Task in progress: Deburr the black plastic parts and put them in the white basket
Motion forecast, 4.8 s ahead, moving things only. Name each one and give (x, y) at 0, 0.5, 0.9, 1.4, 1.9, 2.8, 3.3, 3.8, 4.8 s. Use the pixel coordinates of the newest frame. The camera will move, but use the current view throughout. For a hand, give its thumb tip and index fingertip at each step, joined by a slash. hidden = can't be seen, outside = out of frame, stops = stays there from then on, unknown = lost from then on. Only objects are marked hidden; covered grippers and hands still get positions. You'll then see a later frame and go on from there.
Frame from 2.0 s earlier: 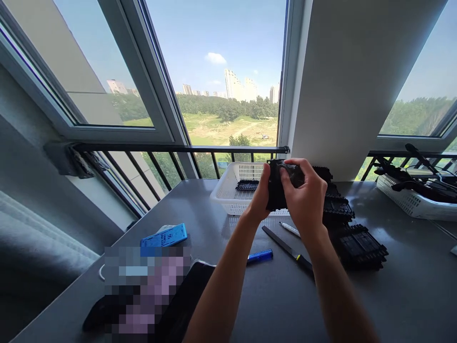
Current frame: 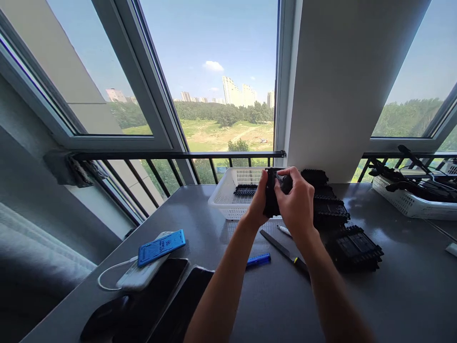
black plastic part: (273, 191) (263, 181) (270, 187) (271, 180) (270, 188) (261, 183) (262, 188) (265, 193) (270, 196)
dark folded sandpaper: (285, 183) (265, 202) (288, 176) (272, 194) (284, 185) (283, 183) (296, 179) (297, 182) (291, 188)
left hand: (265, 172)/(285, 177) (245, 164)/(267, 166) (256, 168)/(274, 169) (261, 168)/(272, 175) (259, 170)/(276, 175) (256, 168)/(262, 170) (261, 171)/(261, 171) (269, 175)/(265, 175) (269, 174)/(269, 177)
right hand: (277, 182)/(276, 176) (265, 206)/(257, 206) (282, 179)/(283, 163) (267, 194)/(254, 188) (279, 185)/(269, 175) (276, 181)/(274, 179) (284, 177)/(288, 172) (283, 181)/(287, 181) (283, 188)/(274, 183)

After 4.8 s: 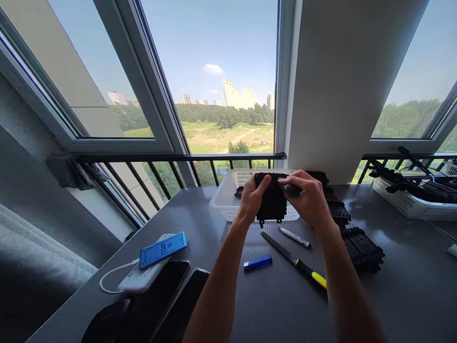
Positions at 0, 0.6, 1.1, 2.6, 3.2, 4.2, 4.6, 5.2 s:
black plastic part: (271, 197) (261, 194) (269, 198) (259, 190) hidden (273, 174) (275, 185) (260, 178)
dark folded sandpaper: (292, 190) (296, 189) (280, 194) (276, 206) (274, 200) (301, 176) (302, 177) (290, 186)
left hand: (271, 176)/(270, 179) (260, 173)/(259, 175) (269, 175)/(269, 181) (243, 169)/(255, 174) unknown
right hand: (284, 190)/(276, 184) (287, 193)/(280, 185) (277, 194)/(266, 187) (272, 209)/(259, 206) (273, 200)/(257, 197) (293, 173)/(295, 172) (293, 174)/(295, 171) (279, 188)/(282, 184)

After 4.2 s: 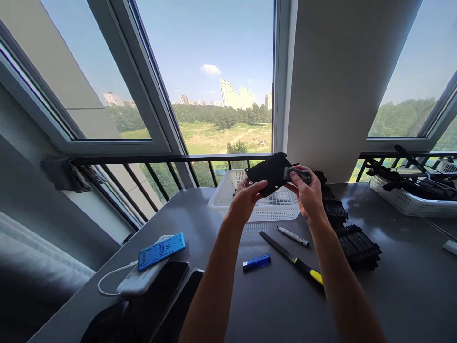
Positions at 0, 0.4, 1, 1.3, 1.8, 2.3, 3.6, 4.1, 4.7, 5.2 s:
black plastic part: (270, 174) (272, 185) (257, 178) (258, 178) (267, 185) (265, 179) (257, 174) (251, 173) (256, 175) (255, 175)
dark folded sandpaper: (298, 175) (299, 177) (287, 185) (288, 186) (299, 178) (303, 178) (290, 180) (273, 191) (264, 200) (270, 206)
left hand: (267, 182)/(264, 174) (272, 194)/(271, 186) (263, 179)/(257, 170) (264, 180)/(257, 170) (273, 187)/(268, 174) (268, 190)/(263, 178) (240, 170)/(264, 164) (233, 169)/(254, 168) (240, 170)/(257, 170) unknown
right hand: (290, 173)/(292, 171) (290, 174)/(292, 171) (276, 188)/(279, 183) (275, 190)/(281, 186) (285, 177)/(290, 175) (296, 175)/(300, 173) (279, 181)/(283, 176) (270, 192)/(262, 181) (265, 199)/(249, 201) (276, 209)/(261, 208)

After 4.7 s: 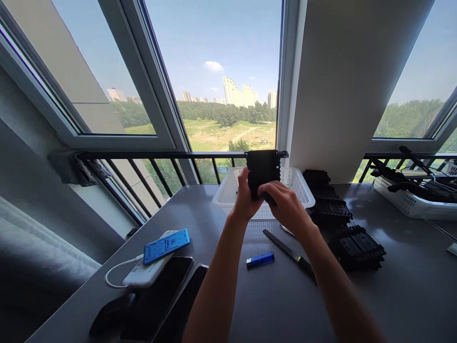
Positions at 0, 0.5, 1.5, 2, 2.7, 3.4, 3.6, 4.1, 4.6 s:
black plastic part: (263, 172) (261, 173) (258, 173) (260, 173) (263, 174) (277, 178) stops
dark folded sandpaper: (269, 198) (275, 204) (260, 290) stops
white marker pen: (287, 230) (287, 231) (287, 232) (291, 235) (337, 166) (304, 183) (302, 183) (316, 184) (309, 187)
right hand: (272, 197)/(256, 198) (283, 207)/(268, 205) (285, 236)/(286, 231) (296, 238)/(292, 232) (327, 169)/(321, 164) (288, 185)/(294, 191) (286, 186)/(292, 192) (298, 181)/(296, 184) (293, 183)/(288, 181)

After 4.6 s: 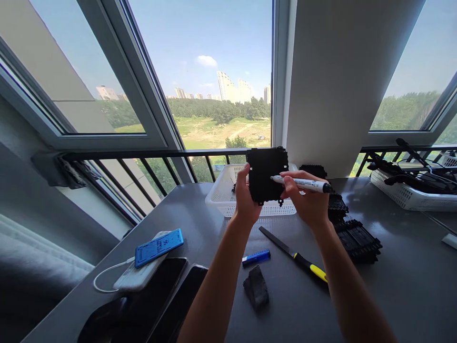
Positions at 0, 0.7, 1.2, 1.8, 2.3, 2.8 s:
black plastic part: (267, 175) (275, 179) (278, 181) (258, 175) (246, 174) (271, 212)
white marker pen: (301, 183) (306, 179) (305, 177) (308, 205) (290, 233) (290, 243)
left hand: (251, 163)/(269, 162) (258, 166)/(274, 166) (264, 168)/(278, 169) (241, 166)/(254, 163) (230, 166)/(242, 163) (266, 190)/(274, 191)
right hand: (285, 179)/(280, 178) (293, 175)/(289, 162) (292, 174)/(289, 162) (298, 222)/(297, 197) (302, 251)/(283, 239) (283, 196)/(280, 194)

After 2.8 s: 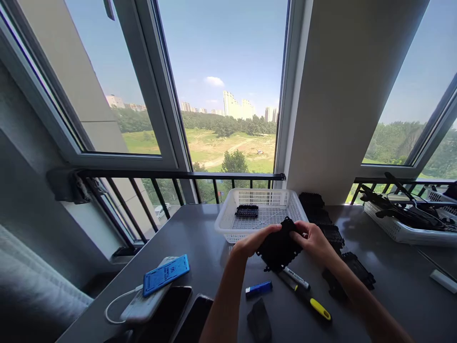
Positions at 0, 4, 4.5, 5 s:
black plastic part: (279, 246) (273, 214) stops

